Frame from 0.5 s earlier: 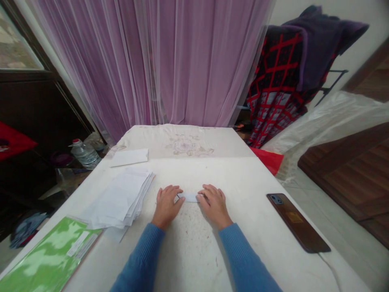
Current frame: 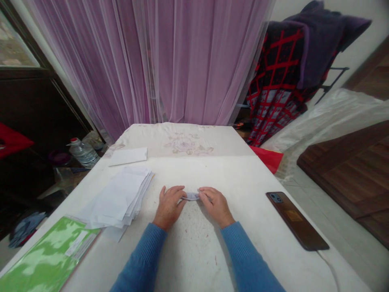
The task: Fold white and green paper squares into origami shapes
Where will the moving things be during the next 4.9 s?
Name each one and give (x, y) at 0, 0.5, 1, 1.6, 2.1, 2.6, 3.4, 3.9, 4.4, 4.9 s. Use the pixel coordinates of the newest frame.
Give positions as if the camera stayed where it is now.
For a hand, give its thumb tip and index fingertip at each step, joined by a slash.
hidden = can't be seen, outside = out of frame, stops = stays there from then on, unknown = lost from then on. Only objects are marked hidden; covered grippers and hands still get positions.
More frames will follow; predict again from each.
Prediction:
left hand: (183, 200)/(187, 199) (186, 199)/(187, 198) (184, 196)/(177, 185) (182, 196)/(179, 178) (181, 198)/(178, 180) (184, 196)/(181, 179) (184, 198)/(182, 181) (185, 196)/(185, 184) (185, 201)/(187, 185) (187, 197)/(186, 188)
right hand: (201, 193)/(197, 196) (199, 200)/(193, 199) (199, 200)/(196, 196) (197, 195)/(196, 201) (199, 197)/(197, 202) (192, 197)/(194, 203) (198, 198)/(198, 205) (194, 195)/(189, 194) (197, 199)/(190, 192) (201, 198)/(198, 195)

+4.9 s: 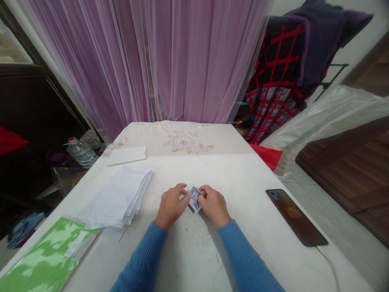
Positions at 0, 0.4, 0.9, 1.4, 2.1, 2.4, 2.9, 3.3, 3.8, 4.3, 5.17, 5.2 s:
white folded origami paper: (194, 199) (195, 197) (194, 200) (190, 201) (192, 199) (192, 199) (191, 200) (192, 198) (194, 197) (194, 197) (240, 136) (241, 135)
left hand: (187, 196)/(186, 187) (187, 193)/(186, 187) (192, 194)/(190, 197) (189, 191)/(190, 191) (191, 188)/(192, 191) (191, 189)/(192, 191) (191, 188)/(193, 190) (193, 186)/(194, 184) (188, 196)/(185, 201) (186, 192)/(183, 201) (184, 185)/(185, 188) (183, 185)/(185, 188)
right hand: (201, 196)/(198, 194) (204, 191)/(202, 190) (197, 198)/(199, 204) (196, 199)/(197, 203) (195, 198)/(197, 202) (195, 197)/(196, 201) (195, 196)/(195, 199) (193, 194)/(197, 199) (202, 199)/(203, 207) (199, 205)/(199, 201) (246, 140)/(244, 141) (246, 139)/(244, 140)

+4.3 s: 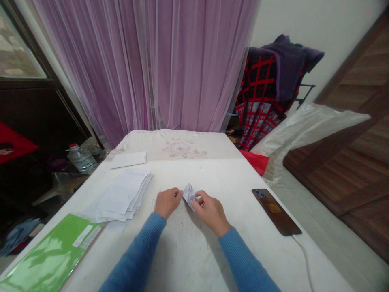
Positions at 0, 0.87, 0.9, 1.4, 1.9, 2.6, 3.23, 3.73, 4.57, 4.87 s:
white folded origami paper: (189, 194) (230, 143) (231, 142) (227, 142) (230, 145) stops
left hand: (182, 191)/(179, 200) (180, 185)/(181, 188) (180, 185)/(181, 189) unknown
right hand: (194, 201)/(194, 198) (235, 146)/(234, 147) (235, 145)/(234, 146) (231, 145)/(230, 146) (233, 148)/(233, 145) (226, 146)/(227, 147) (232, 145)/(231, 147) (233, 146)/(232, 147) (230, 154)/(228, 152) (210, 177)/(206, 177)

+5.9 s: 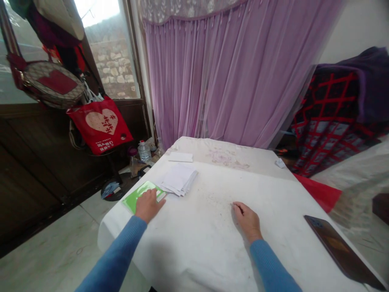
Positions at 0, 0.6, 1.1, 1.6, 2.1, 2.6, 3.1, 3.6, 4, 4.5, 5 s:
plastic pack of green origami paper: (141, 197) (147, 192) (162, 155) (204, 166) (208, 164) stops
left hand: (163, 199)/(157, 195) (150, 194)/(149, 198) (164, 140)/(161, 141) (219, 169)/(220, 170) (219, 175)/(219, 177) (210, 173)/(208, 170) (208, 173)/(207, 170) (207, 169)/(205, 171) (205, 168)/(204, 170) stops
right hand: (236, 206)/(232, 204) (236, 207)/(232, 205) (234, 207)/(230, 205) (234, 206)/(228, 205) (233, 193)/(227, 192) (220, 174)/(218, 167) (218, 176)/(215, 174) (218, 176)/(214, 173) (217, 176)/(214, 171) (217, 176)/(213, 171) (213, 170)/(211, 172)

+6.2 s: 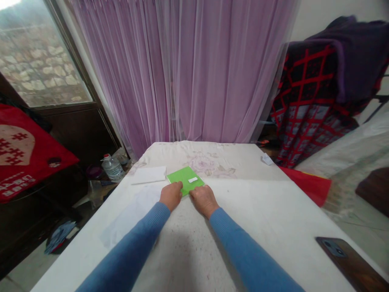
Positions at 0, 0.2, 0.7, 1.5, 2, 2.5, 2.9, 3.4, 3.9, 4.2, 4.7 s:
green paper square: hidden hidden (187, 191) (191, 195) (215, 219) (223, 237) (220, 233) (219, 231) stops
left hand: (179, 192)/(181, 189) (178, 191)/(180, 192) (178, 191)/(179, 191) (178, 190)/(180, 190) (195, 238)/(204, 213) (198, 243)/(205, 241) (201, 234)/(199, 239) (203, 229)/(198, 213) stops
right hand: (193, 194)/(194, 198) (193, 196)/(198, 200) (189, 191)/(193, 193) (199, 198)/(199, 201) (233, 235)/(226, 233) (250, 263)/(237, 249) (244, 242)/(245, 250) (239, 230)/(243, 238) stops

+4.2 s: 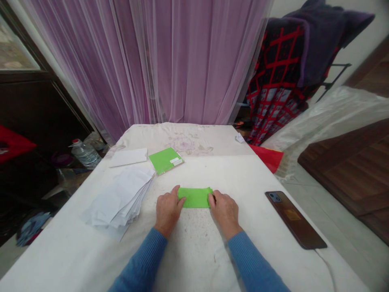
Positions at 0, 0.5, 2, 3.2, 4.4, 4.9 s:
left hand: (182, 198)/(178, 187) (183, 197)/(177, 187) (197, 211)/(200, 204) (191, 214)/(196, 207) (176, 211)/(178, 210) (182, 208)/(185, 204)

